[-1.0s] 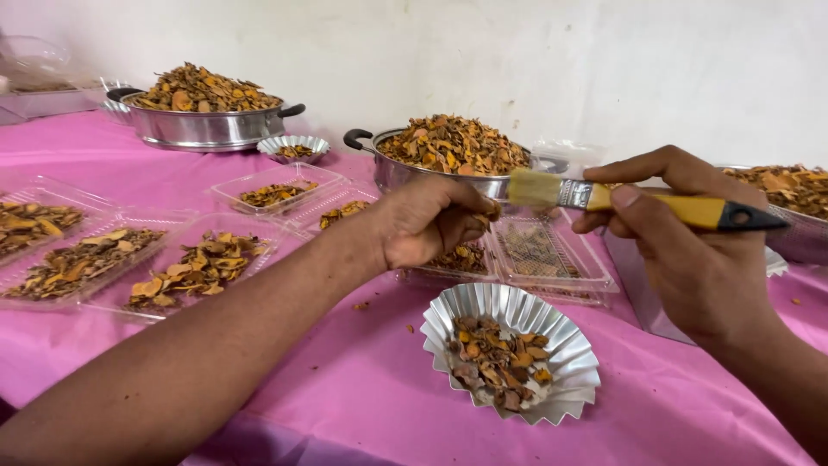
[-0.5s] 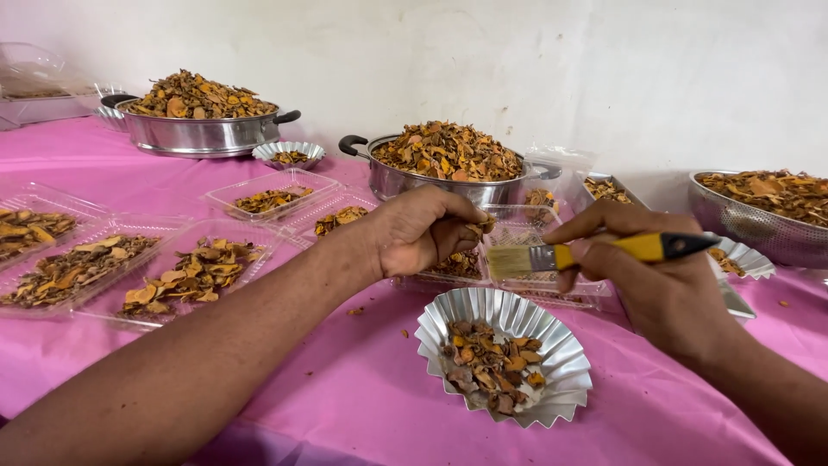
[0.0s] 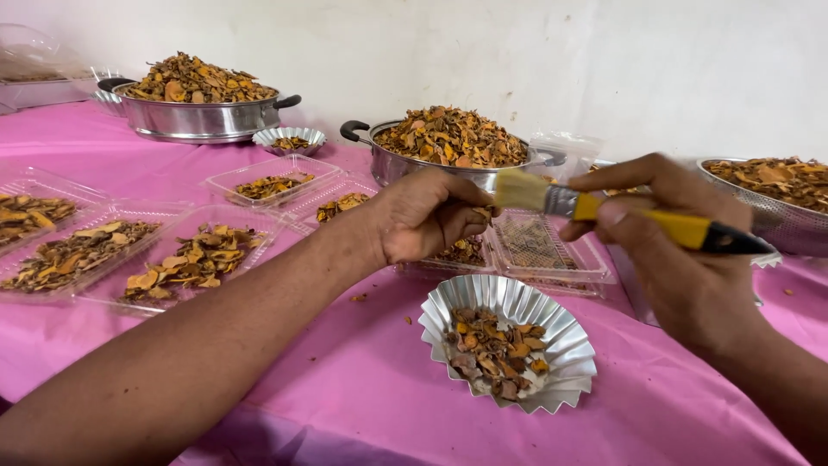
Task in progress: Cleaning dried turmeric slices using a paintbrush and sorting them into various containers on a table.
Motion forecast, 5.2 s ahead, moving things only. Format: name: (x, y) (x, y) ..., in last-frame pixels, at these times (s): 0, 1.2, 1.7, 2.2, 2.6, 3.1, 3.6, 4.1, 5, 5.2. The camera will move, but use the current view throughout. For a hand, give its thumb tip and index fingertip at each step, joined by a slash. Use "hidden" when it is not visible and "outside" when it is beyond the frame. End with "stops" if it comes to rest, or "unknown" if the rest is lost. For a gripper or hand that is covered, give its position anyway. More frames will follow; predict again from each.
yellow-handled paintbrush: (625, 216) (664, 207) (595, 254) (626, 260) (626, 249) (691, 229) (672, 245) (598, 235) (601, 256) (601, 254)
dried turmeric slice: (490, 211) (499, 220) (488, 213) (495, 205) (494, 205) (516, 226) hidden hidden hidden hidden
left hand: (484, 206)/(479, 194) (503, 223)/(497, 217) (493, 214)/(490, 208) (495, 201)/(490, 196) (493, 201)/(490, 192) (517, 232)/(519, 229) (456, 224)/(460, 233) (456, 253)/(464, 255) (442, 250)/(445, 253) (443, 242)/(446, 244)
right hand: (604, 211)/(575, 201) (639, 200)/(602, 200) (588, 240)/(564, 233) (604, 249)/(574, 240) (598, 234)/(578, 217) (670, 222)/(639, 208) (644, 233)/(623, 219) (575, 235)/(554, 225) (575, 254)/(554, 242) (577, 254)/(552, 243)

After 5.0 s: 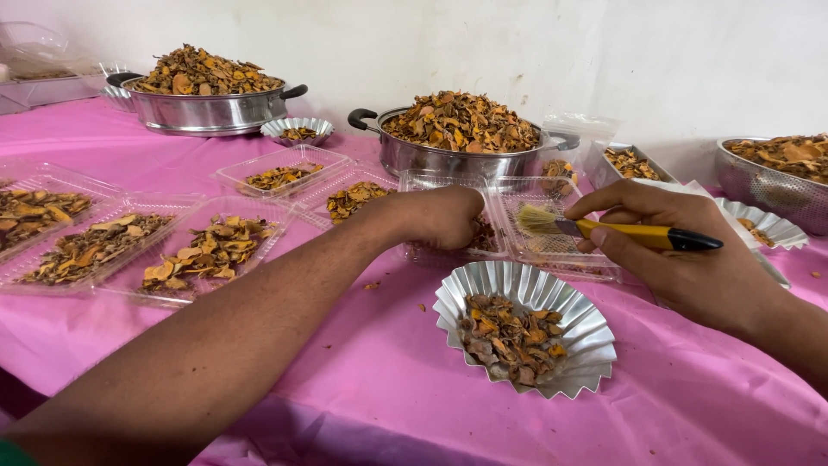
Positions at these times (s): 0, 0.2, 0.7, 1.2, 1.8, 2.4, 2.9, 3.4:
yellow-handled paintbrush: (616, 233) (616, 232) (614, 239) (581, 190) (587, 175) (594, 196) (575, 212) (611, 171)
left hand: (452, 233)/(456, 236) (453, 225)/(456, 227) (471, 201)/(457, 209) (482, 171)/(477, 168) (472, 166)/(473, 159) (477, 168)/(476, 158) (480, 170)/(476, 162) (489, 185)/(498, 188)
right hand: (589, 232)/(567, 221) (591, 231)/(565, 222) (594, 234)/(572, 228) (575, 185)/(553, 175) (567, 175)/(549, 165) (570, 190)/(552, 178) (564, 203)/(544, 193) (592, 163)/(566, 160)

